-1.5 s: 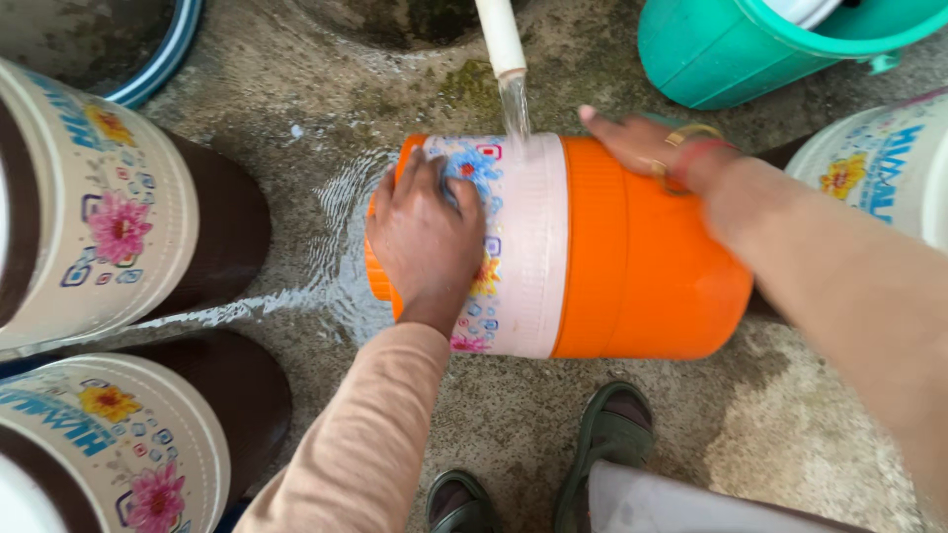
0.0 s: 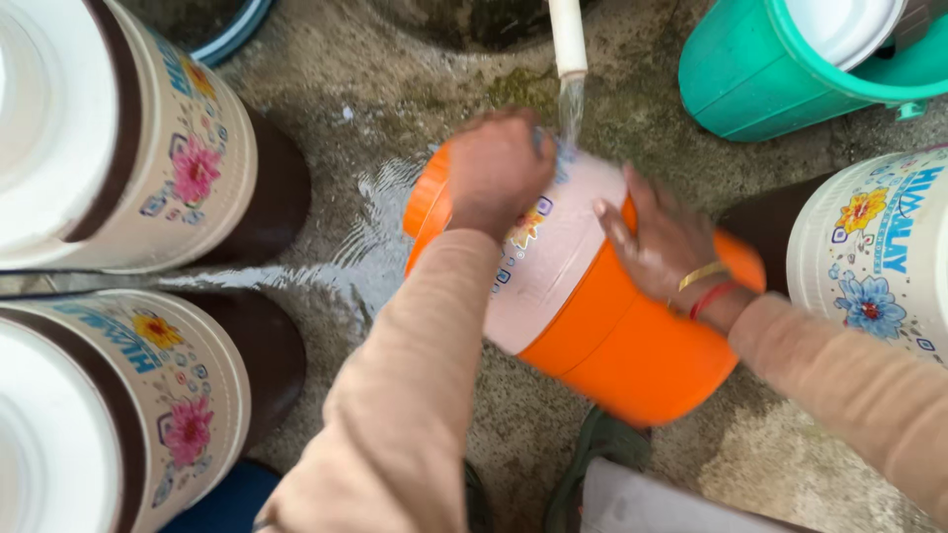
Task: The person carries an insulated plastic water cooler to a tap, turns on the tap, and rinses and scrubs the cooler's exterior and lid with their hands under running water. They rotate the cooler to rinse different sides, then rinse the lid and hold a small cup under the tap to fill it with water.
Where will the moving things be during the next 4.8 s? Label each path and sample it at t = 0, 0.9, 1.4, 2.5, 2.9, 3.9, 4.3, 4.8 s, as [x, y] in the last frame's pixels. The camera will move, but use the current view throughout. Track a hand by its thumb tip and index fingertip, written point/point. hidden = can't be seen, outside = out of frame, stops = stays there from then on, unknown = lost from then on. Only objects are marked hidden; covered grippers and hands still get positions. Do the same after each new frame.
orange and pink water cooler: [581, 281] [491, 319] [481, 306] [477, 309] [483, 313] [466, 302] [454, 286] [456, 295]
left hand: [543, 136]/[524, 131] [596, 221]/[550, 166] [517, 234]/[468, 176] [585, 293]/[509, 220] [611, 297]/[540, 226] [541, 267]/[460, 186] [506, 234]/[425, 162] [499, 241]/[423, 171]
right hand: [599, 212]/[634, 166] [600, 193]/[609, 173] [523, 198]/[520, 159] [501, 182]/[503, 159] [498, 182]/[500, 176] [451, 164]/[458, 144] [535, 209]/[530, 168] [513, 130]/[500, 162]

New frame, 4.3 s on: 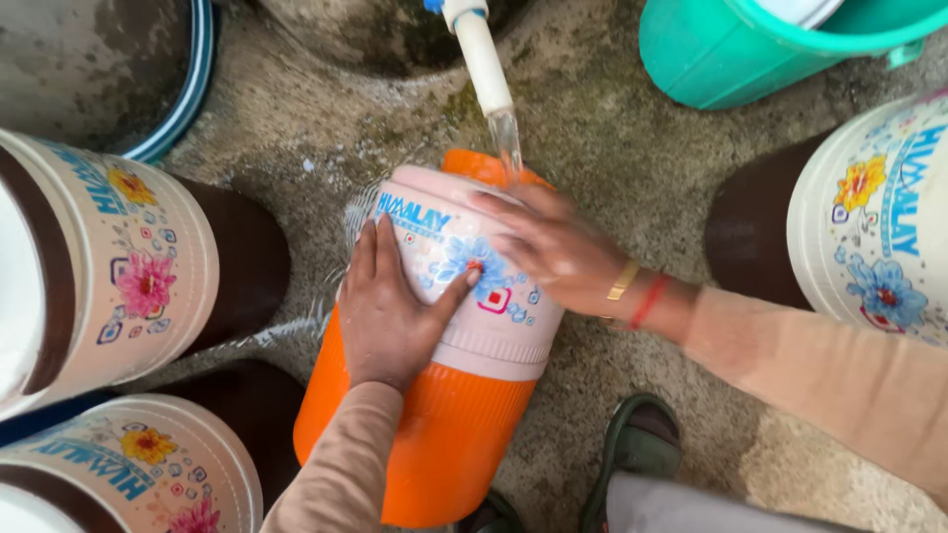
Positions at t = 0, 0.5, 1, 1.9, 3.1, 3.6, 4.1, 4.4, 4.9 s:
orange and pink water cooler: [432, 338] [443, 336] [454, 339] [459, 336] [559, 311] [556, 311] [557, 298] stops
left hand: [475, 273]/[378, 215] [471, 281]/[378, 224] [500, 285]/[405, 237] [298, 280]/[329, 276] [451, 325]/[432, 269] [454, 329]/[439, 270] [442, 323]/[431, 271] stops
right hand: [503, 239]/[489, 197] [472, 150]/[469, 181] [516, 177]/[518, 181] [599, 223]/[570, 213] [501, 323]/[548, 192] [554, 297]/[567, 179] [556, 179]/[560, 176] [568, 196]/[554, 170] [544, 168]/[555, 153]

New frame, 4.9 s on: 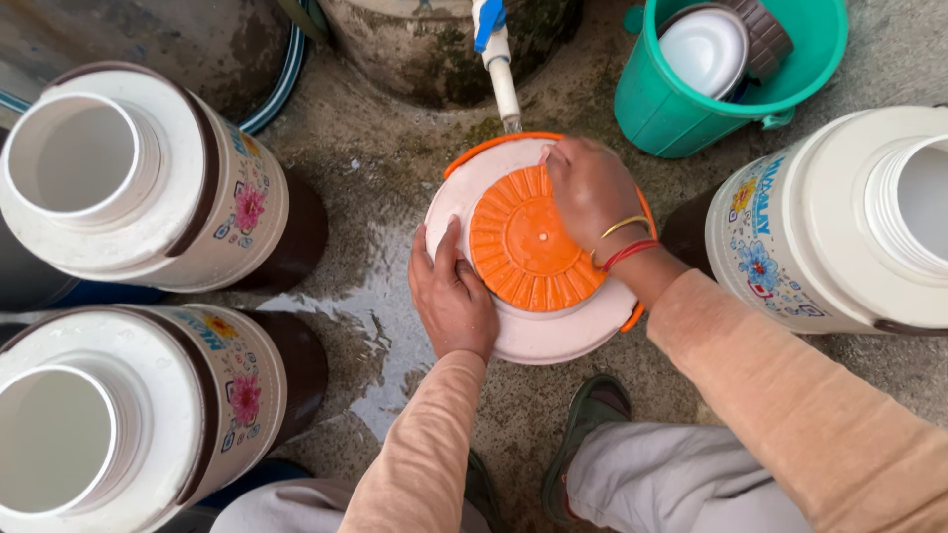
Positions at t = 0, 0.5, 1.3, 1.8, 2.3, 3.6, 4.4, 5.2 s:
orange and pink water cooler: [538, 250] [541, 250] [446, 294] [443, 303] [529, 277] [505, 248] [466, 258] [410, 229]
left hand: [457, 261]/[455, 219] [457, 256]/[451, 221] [307, 267]/[315, 248] [390, 296]/[341, 308] [593, 329]/[562, 300] [460, 249]/[393, 227] [452, 250]/[368, 219] [391, 222]/[341, 214]
right hand: [537, 158]/[545, 154] [523, 319]/[518, 238] [411, 305]/[459, 205] [445, 327]/[439, 197] [603, 215]/[606, 166] [526, 214]/[564, 165] [549, 151]/[536, 166] [531, 100]/[537, 119]

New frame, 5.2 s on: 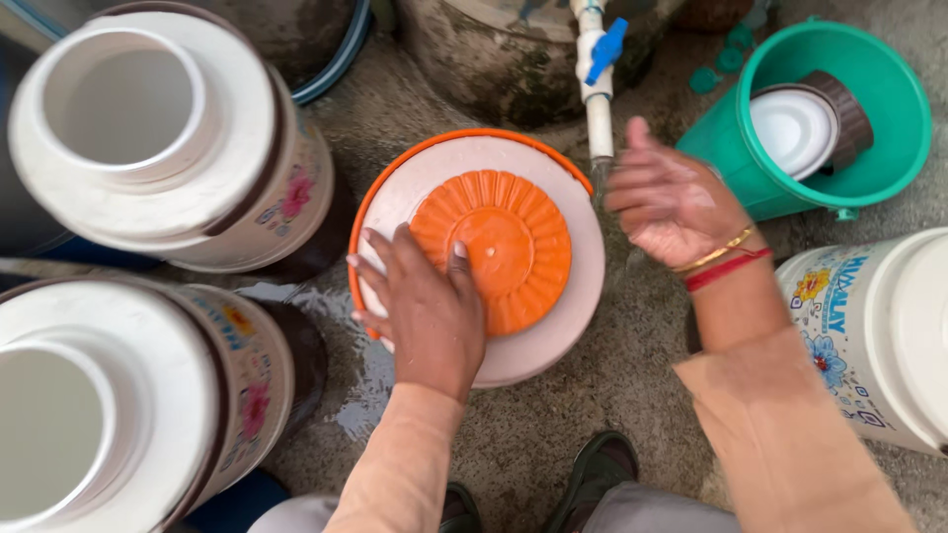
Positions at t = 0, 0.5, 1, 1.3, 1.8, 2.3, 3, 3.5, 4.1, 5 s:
orange and pink water cooler: [478, 259] [454, 250] stops
left hand: [463, 249]/[405, 227] [415, 245]/[391, 229] [385, 257]/[377, 221] [372, 260]/[368, 230] [369, 264]/[365, 233] [383, 258]/[377, 229] [364, 245]/[322, 226] [366, 242]/[330, 218] [366, 242]/[331, 219] [359, 251]/[335, 232]
right hand: [637, 151]/[641, 172] [423, 202]/[431, 139] [508, 325]/[498, 274] [612, 188]/[591, 198] [615, 169]/[625, 183] [444, 188]/[438, 143] [412, 292]/[376, 235] [375, 235]/[413, 152] [385, 258]/[403, 177] [601, 185]/[583, 185]

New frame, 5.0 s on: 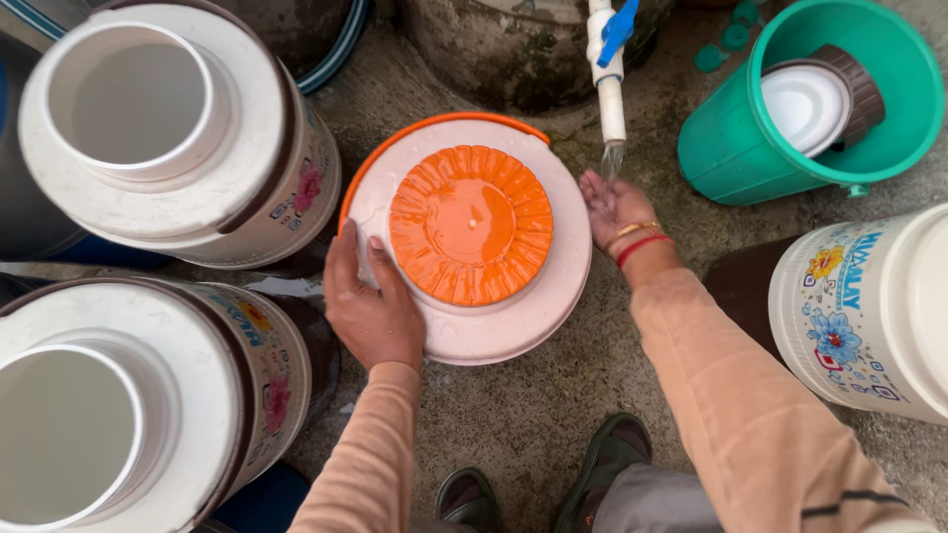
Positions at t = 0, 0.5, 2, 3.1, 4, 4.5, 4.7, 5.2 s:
orange and pink water cooler: [467, 240] [466, 239] [462, 239] [520, 257] [612, 259] [632, 258] [628, 268] [607, 267]
left hand: [373, 243]/[349, 224] [374, 242]/[350, 224] [373, 242]/[349, 224] [505, 282]/[447, 247] [554, 287]/[518, 245] [570, 286]/[522, 247] [549, 270]/[499, 236] [492, 260]/[462, 263]
right hand: [609, 168]/[590, 169] [587, 134]/[596, 160] [611, 145]/[590, 144] [534, 258]/[613, 169] [772, 220]/[747, 241] [788, 254]/[762, 262] [787, 252]/[776, 245] [754, 234]/[743, 213]

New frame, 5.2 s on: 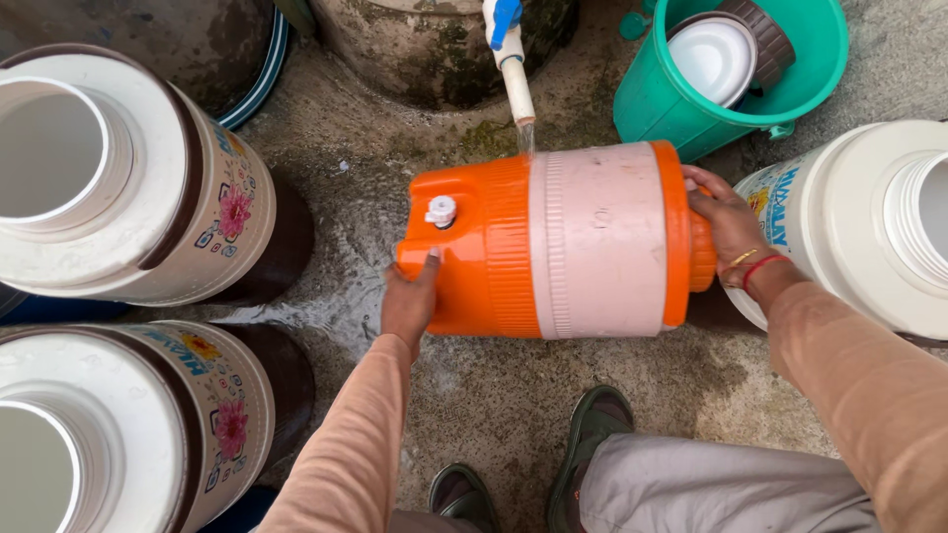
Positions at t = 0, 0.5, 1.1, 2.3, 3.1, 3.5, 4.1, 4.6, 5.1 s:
orange and pink water cooler: [551, 244] [529, 228] [476, 237] [438, 247] [430, 239] [434, 220] [508, 239] [519, 258] [461, 245]
left hand: [436, 255]/[413, 263] [444, 267]/[403, 246] [425, 288]/[319, 258] [471, 307]/[428, 227] [470, 298]/[446, 228] [486, 304]/[485, 245] [508, 301]/[498, 246] [513, 270]/[472, 219] [441, 287]/[374, 232]
right hand: [686, 190]/[676, 171] [657, 151]/[642, 171] [601, 169]/[578, 187] [519, 175]/[522, 168] [619, 204]/[613, 210] [600, 311]/[583, 313] [627, 336]/[621, 336] [679, 271]/[672, 267] [552, 226]/[555, 199]

